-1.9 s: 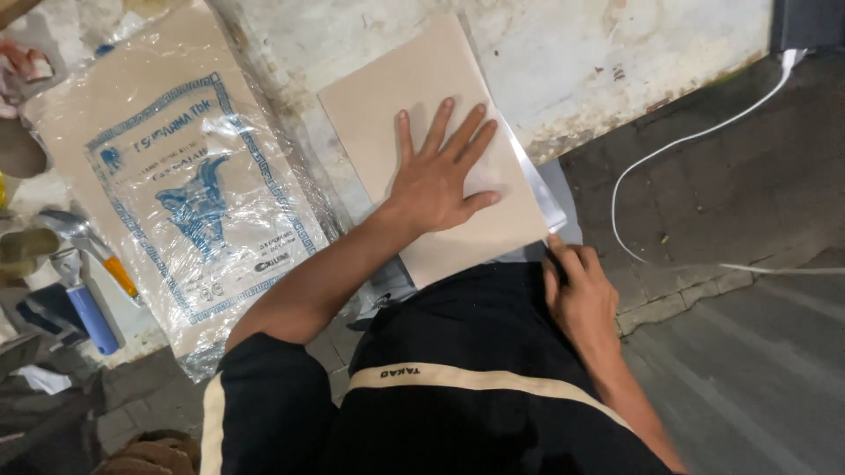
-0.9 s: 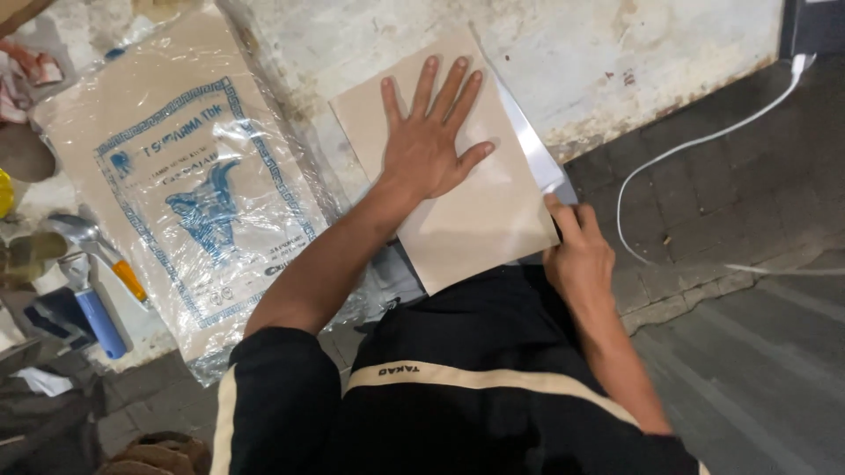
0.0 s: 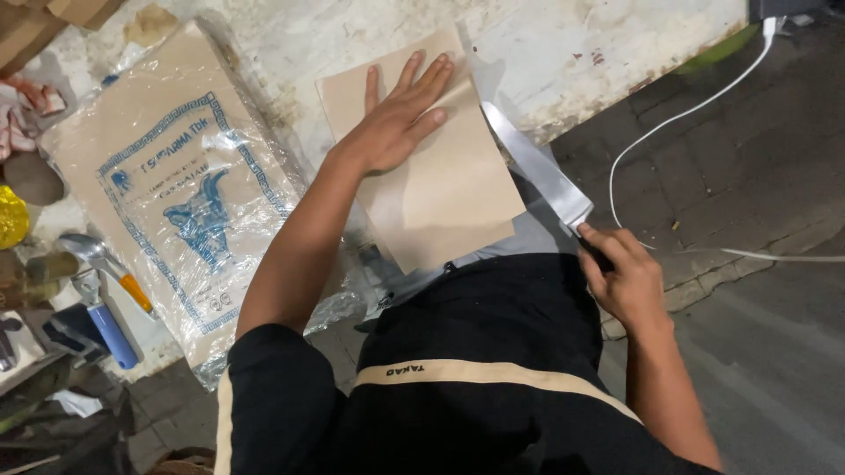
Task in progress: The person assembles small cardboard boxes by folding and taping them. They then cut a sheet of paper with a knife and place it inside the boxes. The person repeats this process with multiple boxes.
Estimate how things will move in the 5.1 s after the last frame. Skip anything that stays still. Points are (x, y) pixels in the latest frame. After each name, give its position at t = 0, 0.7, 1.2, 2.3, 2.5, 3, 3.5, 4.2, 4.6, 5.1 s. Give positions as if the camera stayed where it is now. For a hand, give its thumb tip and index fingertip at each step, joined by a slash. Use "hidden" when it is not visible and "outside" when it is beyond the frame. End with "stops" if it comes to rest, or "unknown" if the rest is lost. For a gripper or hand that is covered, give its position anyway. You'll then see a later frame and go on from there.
black-handled kitchen knife: (552, 187) (502, 122) (538, 91) outside outside stops
brown paper sheet with glossy side: (425, 139) (417, 148) (417, 148) (400, 108) (382, 121) (428, 100) (444, 77) (439, 72) (439, 71) (437, 62)
left hand: (446, 109)/(451, 62) (474, 124)/(459, 47) (471, 125)/(458, 50) (344, 0)/(344, 3) (425, 23)/(427, 15) (427, 200)/(438, 177) (380, 123)/(374, 127) (373, 108)/(367, 104) (372, 105)/(371, 110) (369, 99)/(368, 104)
right hand: (583, 251)/(583, 229) (510, 191)/(509, 155) (542, 174)/(546, 136) (581, 46)/outside (522, 96)/outside (499, 164)/(486, 160) (520, 113)/(539, 115) (503, 90)/(530, 113) (500, 86)/(531, 109) (501, 82)/(533, 98)

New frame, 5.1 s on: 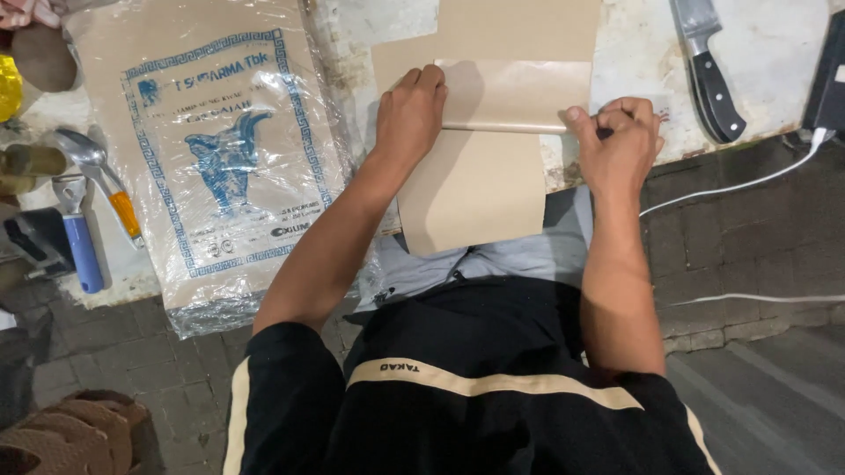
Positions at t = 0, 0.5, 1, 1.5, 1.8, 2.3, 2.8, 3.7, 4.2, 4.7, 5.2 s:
brown paper sheet with glossy side: (515, 73) (517, 73) (517, 74) (519, 74) (520, 75) (520, 72) (521, 72) (527, 70) (516, 105) (526, 140) (525, 155)
left hand: (436, 88)/(434, 93) (440, 81)/(433, 83) (459, 95)/(457, 88) (466, 104)/(453, 73) (454, 109)/(485, 90) (487, 120)/(488, 94) (475, 122)/(474, 59) (454, 113)/(401, 10) (460, 177)/(464, 149) (447, 171)/(466, 160) (445, 170)/(461, 167)
right hand: (569, 111)/(592, 135) (571, 108)/(590, 138) (570, 113)/(589, 137) (571, 110)/(589, 134) (571, 110)/(591, 135) (508, 117)/(546, 78) (604, 127)/(673, 63) (566, 133)/(625, 71) (555, 191)/(570, 141) (581, 182)/(588, 161) (580, 161)/(575, 152)

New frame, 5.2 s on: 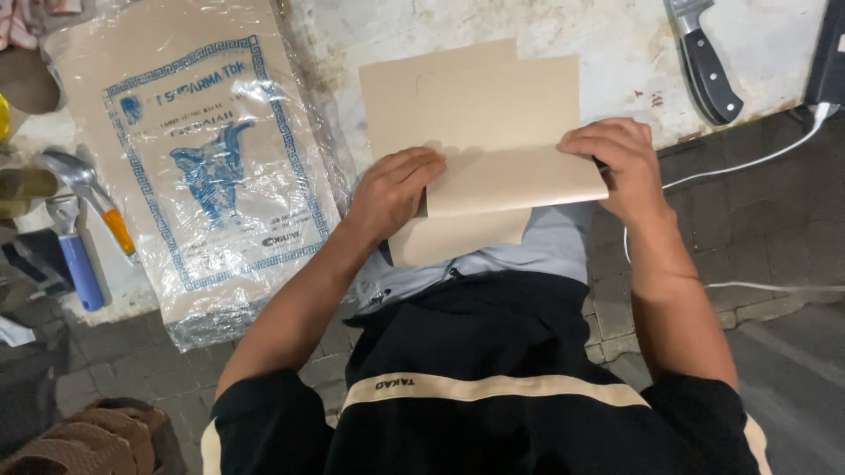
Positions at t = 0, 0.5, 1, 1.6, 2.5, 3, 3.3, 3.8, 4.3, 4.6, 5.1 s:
black-handled kitchen knife: (691, 20) (691, 20) (691, 20) (691, 20) (691, 20) (691, 20) (684, 5) (598, 180) (540, 237) (550, 250) (547, 255)
brown paper sheet with glossy side: (511, 152) (502, 120) (502, 106) (502, 110) (469, 119) (442, 35) outside (429, 44) (447, 66) (452, 96) (451, 116)
large plain brown paper sheet: (442, 132) (442, 132) (442, 132) (442, 132) (442, 132) (482, 125) (483, 101) stops
left hand: (431, 171)/(446, 166) (430, 151)/(421, 157) (421, 135)/(417, 111) (509, 147)/(516, 101) (428, 159)/(423, 85) (447, 104)/(384, 52) (413, 27)/outside (432, 95)/(432, 28) (458, 98)/(442, 100) (475, 153)/(464, 159) (478, 175)/(477, 179)
right hand: (568, 155)/(562, 146) (573, 144)/(593, 141) (565, 123)/(567, 107) (567, 126)/(570, 102) (569, 153)/(580, 72) (632, 127)/(688, 90) (674, 77)/(728, 33) (606, 254)/(610, 224) (562, 301)/(570, 278) (573, 315)/(576, 292) (570, 322)/(575, 297)

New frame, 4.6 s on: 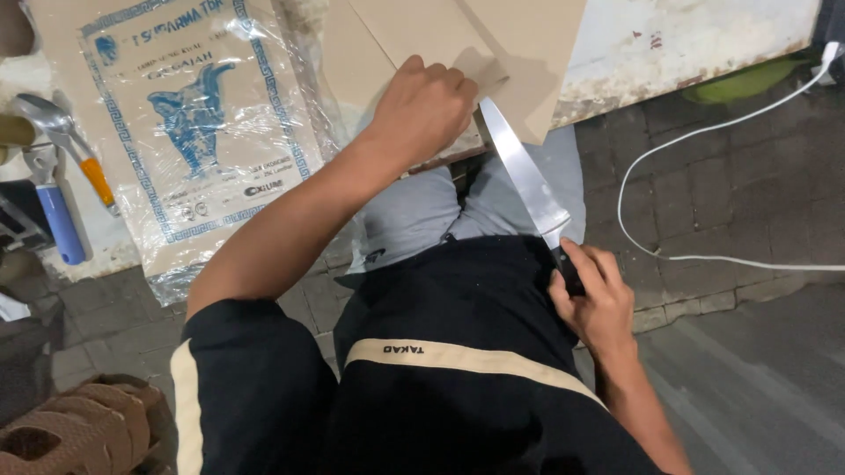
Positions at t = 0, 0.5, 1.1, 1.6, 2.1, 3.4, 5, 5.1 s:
black-handled kitchen knife: (535, 195) (532, 203) (495, 148) (493, 139) (505, 150) (509, 132) (635, 101) (642, 101)
brown paper sheet with glossy side: (436, 37) (435, 58) (441, 64) (448, 61) (454, 55) (467, 86) outside outside
left hand: (460, 100)/(449, 107) (463, 123)/(462, 127) (502, 124)/(508, 64) (502, 114)/(495, 42) (504, 122)/(504, 48) (494, 91)/(486, 22) outside unknown
right hand: (561, 270)/(563, 244) (557, 279)/(562, 251) (498, 229)/(503, 188) (486, 205)/(479, 198) (497, 221)/(493, 214) (484, 204)/(480, 202) (560, 211)/(568, 186) (561, 211)/(569, 189)

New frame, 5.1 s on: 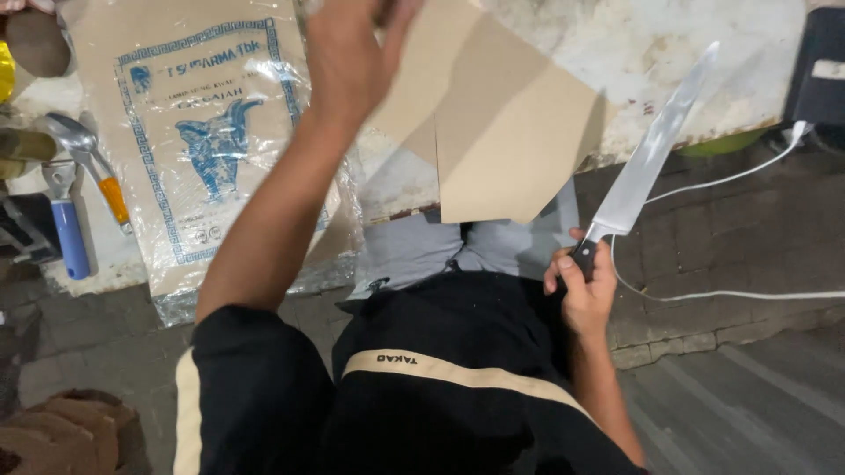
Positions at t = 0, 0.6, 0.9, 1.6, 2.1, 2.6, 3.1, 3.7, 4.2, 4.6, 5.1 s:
black-handled kitchen knife: (643, 165) (605, 183) (637, 186) (568, 211) (516, 257) (515, 220) (508, 185) (517, 174) (532, 203) (525, 192) (529, 161)
brown paper sheet with glossy side: (483, 32) (467, 96) (461, 102) (478, 116) (455, 104) (462, 114) (463, 112) (466, 103) (483, 128) stops
right hand: (564, 256)/(572, 235) (552, 272)/(553, 249) (565, 271)/(573, 248) (540, 295)/(540, 274) (550, 324)/(542, 309) (531, 283)/(516, 278) (512, 242)/(496, 244) (522, 238)/(507, 239) (534, 270)/(517, 272) (516, 249)/(501, 249) (516, 231)/(505, 237)

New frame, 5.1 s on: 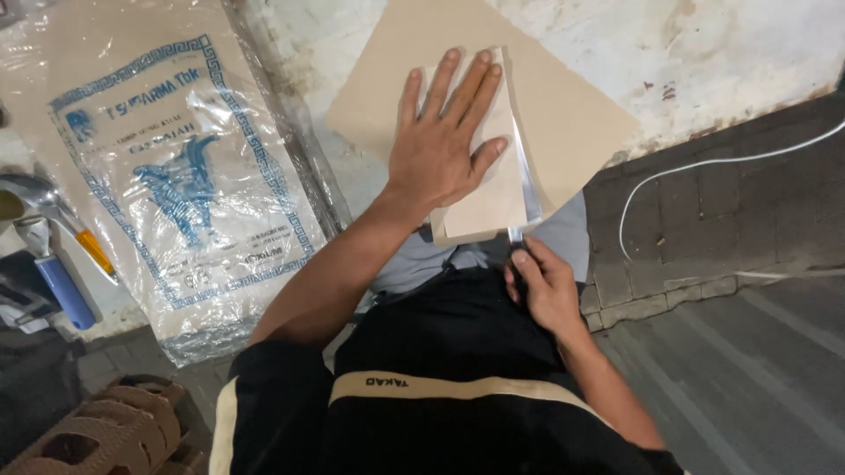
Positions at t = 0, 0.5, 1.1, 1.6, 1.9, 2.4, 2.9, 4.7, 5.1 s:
black-handled kitchen knife: (527, 182) (525, 152) (675, 75) (656, 16) (667, 7) stops
brown paper sheet with glossy side: (475, 142) (475, 149) (476, 165) (432, 184) (390, 212) (456, 231) (516, 230) (233, 184) (188, 221)
left hand: (508, 138)/(497, 69) (509, 144)/(500, 74) (481, 139)/(472, 56) (358, 115)/(370, 107) (341, 159)/(343, 179) (429, 244)/(423, 161) (377, 203)/(371, 194) (188, 195)/(141, 175) (348, 184)/(293, 127)
right hand: (518, 249)/(507, 253) (517, 238)/(514, 254) (668, 178)/(696, 134) (639, 125)/(654, 89) (486, 183)/(515, 105) (496, 199)/(501, 197) (576, 194)/(586, 188) unknown

